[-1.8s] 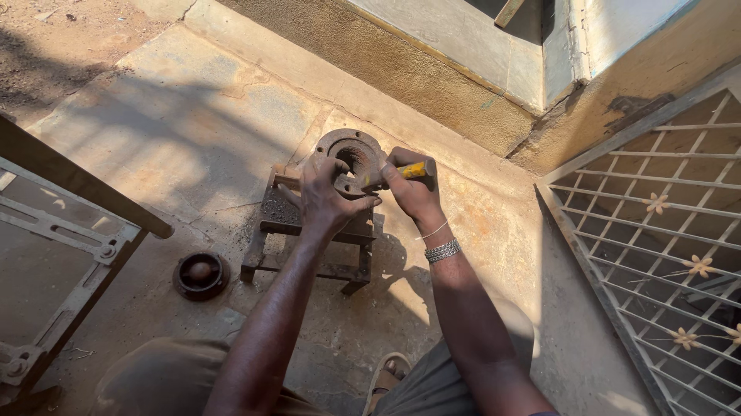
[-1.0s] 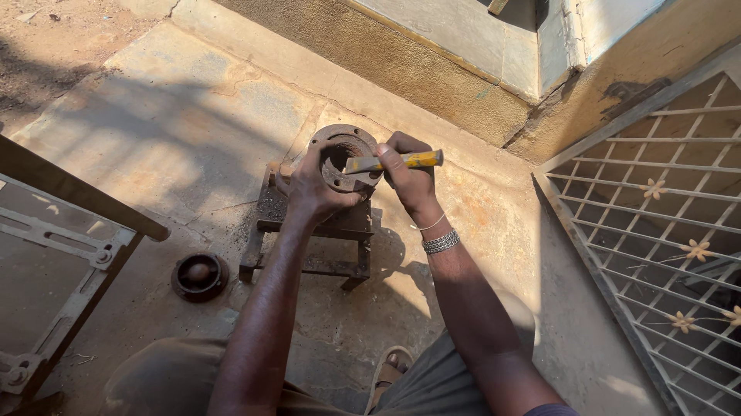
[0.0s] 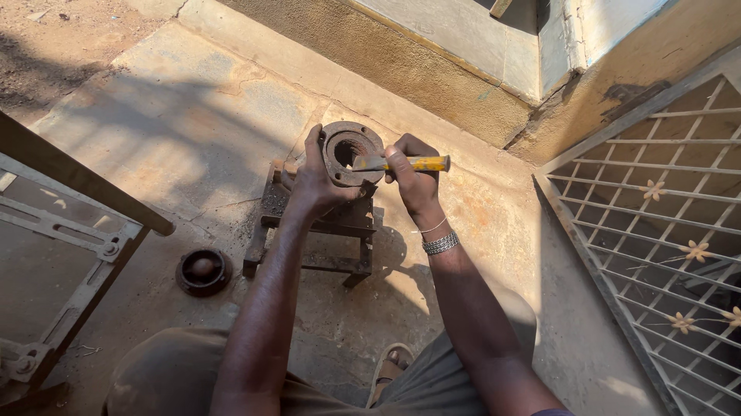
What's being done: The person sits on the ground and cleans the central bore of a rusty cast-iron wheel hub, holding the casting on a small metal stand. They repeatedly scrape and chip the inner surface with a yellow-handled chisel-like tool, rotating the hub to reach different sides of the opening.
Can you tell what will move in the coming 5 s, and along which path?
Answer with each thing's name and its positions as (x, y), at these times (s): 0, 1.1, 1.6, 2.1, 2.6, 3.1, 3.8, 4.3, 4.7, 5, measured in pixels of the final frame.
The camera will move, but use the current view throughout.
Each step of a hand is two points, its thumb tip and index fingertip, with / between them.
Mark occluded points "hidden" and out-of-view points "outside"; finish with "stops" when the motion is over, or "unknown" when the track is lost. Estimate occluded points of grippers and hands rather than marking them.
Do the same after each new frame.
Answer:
yellow metal chisel: (402, 165) (389, 167) (400, 166) (405, 164) (401, 157) (405, 160) (406, 162) (404, 159) (386, 166) (403, 167)
left hand: (368, 190)/(316, 123) (362, 191)/(337, 143) (364, 189)/(339, 151) (363, 188)/(338, 147) (359, 192)/(334, 150) (358, 190)/(337, 151) (360, 192)/(326, 130) (363, 193)/(326, 123) stops

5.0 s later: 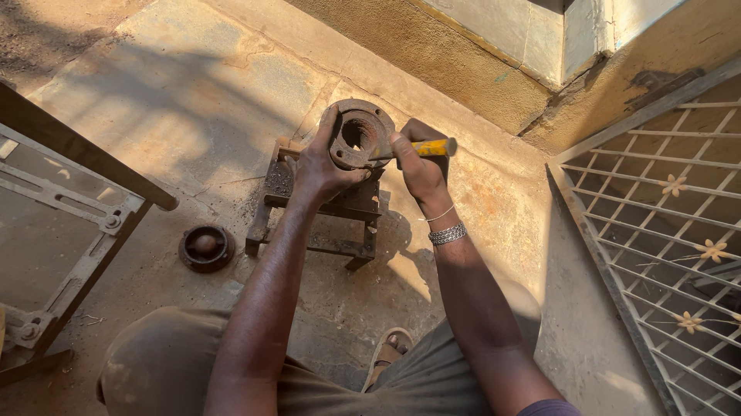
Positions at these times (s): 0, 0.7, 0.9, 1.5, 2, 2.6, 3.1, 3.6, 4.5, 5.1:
yellow metal chisel: (412, 150) (395, 149) (406, 150) (403, 141) (401, 137) (336, 118) (295, 115) (303, 116) (282, 114) (296, 133)
rusty cast-iron hub: (359, 134) (358, 133) (359, 134) (356, 133) (355, 134) (339, 135) (332, 139) (333, 138) (322, 139) (327, 137)
left hand: (372, 176)/(329, 101) (365, 175)/(327, 100) (366, 176)/(327, 103) (372, 179)/(334, 104) (368, 178)/(330, 104) (347, 140)/(341, 106) (298, 116)/(294, 105) (314, 119)/(314, 110) (279, 124)/(289, 101) (310, 131)/(303, 117)
right hand: (391, 138)/(394, 150) (380, 135)/(385, 152) (396, 131)/(389, 142) (386, 129)/(391, 143) (381, 133)/(385, 144) (339, 140)/(338, 120) (350, 191)/(363, 143) (352, 182)/(361, 141) (334, 181)/(335, 146) (318, 181)/(333, 139)

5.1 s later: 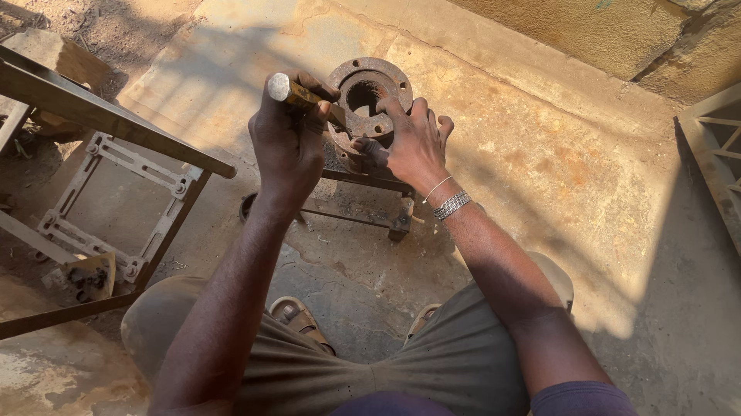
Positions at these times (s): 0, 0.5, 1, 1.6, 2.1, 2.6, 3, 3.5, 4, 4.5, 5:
yellow metal chisel: (310, 102) (324, 103) (313, 110) (309, 83) (317, 84) (308, 95) (320, 84) (315, 90) (318, 90) (314, 95) (323, 89)
left hand: (325, 98)/(314, 84) (335, 99)/(325, 83) (320, 109)/(313, 91) (320, 78)/(313, 65) (327, 80)/(326, 68) (314, 85)/(309, 73) (329, 93)/(330, 80) (325, 94)/(320, 76) (333, 91)/(328, 73) (326, 84)/(321, 77) (337, 84)/(328, 68)
right hand: (360, 149)/(377, 104) (367, 136)/(379, 92) (368, 143)/(379, 105) (373, 150)/(377, 103) (399, 139)/(373, 101) (386, 143)/(372, 100) (387, 146)/(372, 105) (392, 144)/(372, 102) (397, 135)/(373, 97) (400, 129)/(372, 93) (399, 125)/(372, 92)

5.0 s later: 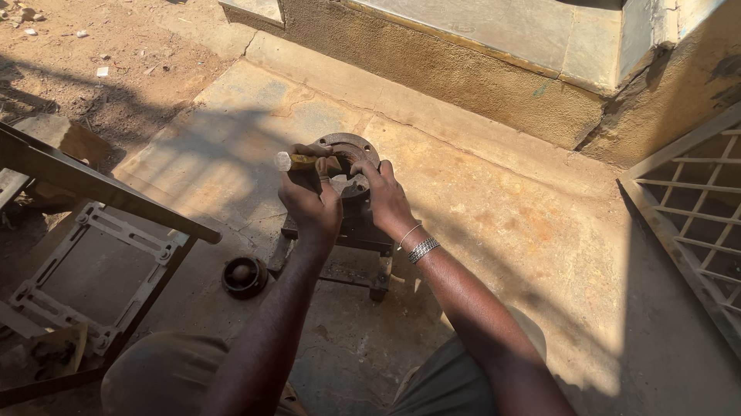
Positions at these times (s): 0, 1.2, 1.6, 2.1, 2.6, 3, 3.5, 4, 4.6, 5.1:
yellow metal chisel: (306, 162) (298, 152) (320, 152) (319, 151) (333, 159) (324, 166) (328, 166) (307, 164) (322, 163) (329, 156)
left hand: (318, 157)/(311, 144) (308, 151)/(307, 140) (331, 163)/(334, 150) (325, 164)/(331, 148) (336, 175)/(344, 155) (329, 176)/(333, 161) (331, 177)/(335, 150) (315, 166)/(320, 155) (333, 183)/(337, 158) (341, 165)/(341, 155)
right hand: (376, 191)/(350, 163) (374, 196)/(348, 167) (353, 195)/(348, 167) (356, 195)/(347, 165) (356, 185)/(347, 159) (372, 193)/(348, 161) (363, 193)/(351, 161) (363, 197)/(350, 163) (355, 197)/(346, 166) (366, 187)/(348, 165)

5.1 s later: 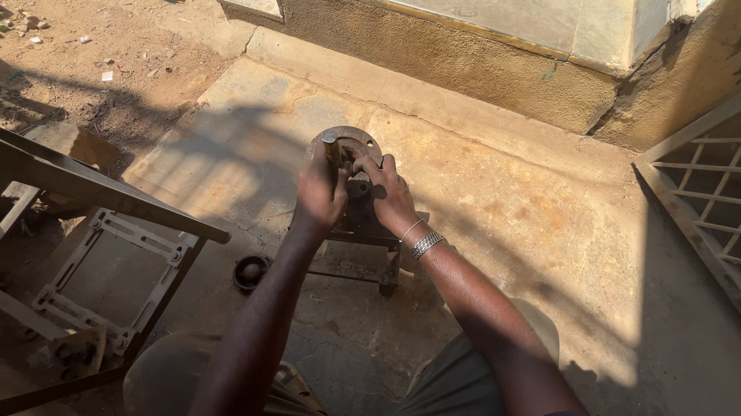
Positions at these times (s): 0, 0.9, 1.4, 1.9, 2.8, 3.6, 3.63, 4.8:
yellow metal chisel: (332, 153) (313, 155) (313, 161) (325, 160) (319, 182) (324, 179) (324, 176) (320, 188)
left hand: (345, 161)/(345, 151) (328, 160)/(324, 150) (331, 168)/(329, 159) (337, 173)/(336, 156) (327, 185)/(333, 170) (331, 184)/(336, 169) (330, 182)/(333, 169) (336, 181)/(333, 175)

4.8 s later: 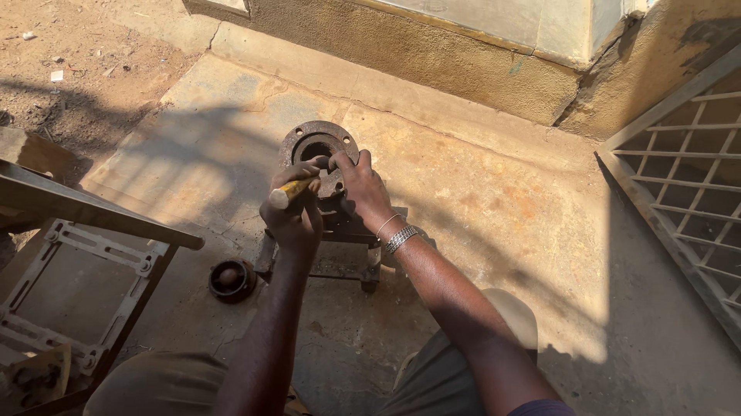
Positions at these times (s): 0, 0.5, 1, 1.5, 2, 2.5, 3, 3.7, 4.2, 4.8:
yellow metal chisel: (296, 187) (295, 188) (319, 181) (278, 212) (285, 197) (327, 172) (384, 151) (366, 162) stops
left hand: (313, 180)/(309, 173) (316, 182)/(312, 174) (320, 188)/(325, 172) (300, 206)/(297, 197) (305, 202)/(299, 177) (328, 188)/(324, 148) (336, 209)/(321, 174) (340, 222)/(313, 174) stops
right hand: (352, 186)/(332, 157) (356, 187)/(333, 149) (344, 183)/(329, 154) (350, 199)/(335, 168) (330, 209)/(327, 148) (323, 190)/(320, 177) (381, 152)/(378, 148) (352, 170)/(361, 178) (351, 173)/(358, 172) (351, 174)/(363, 178)

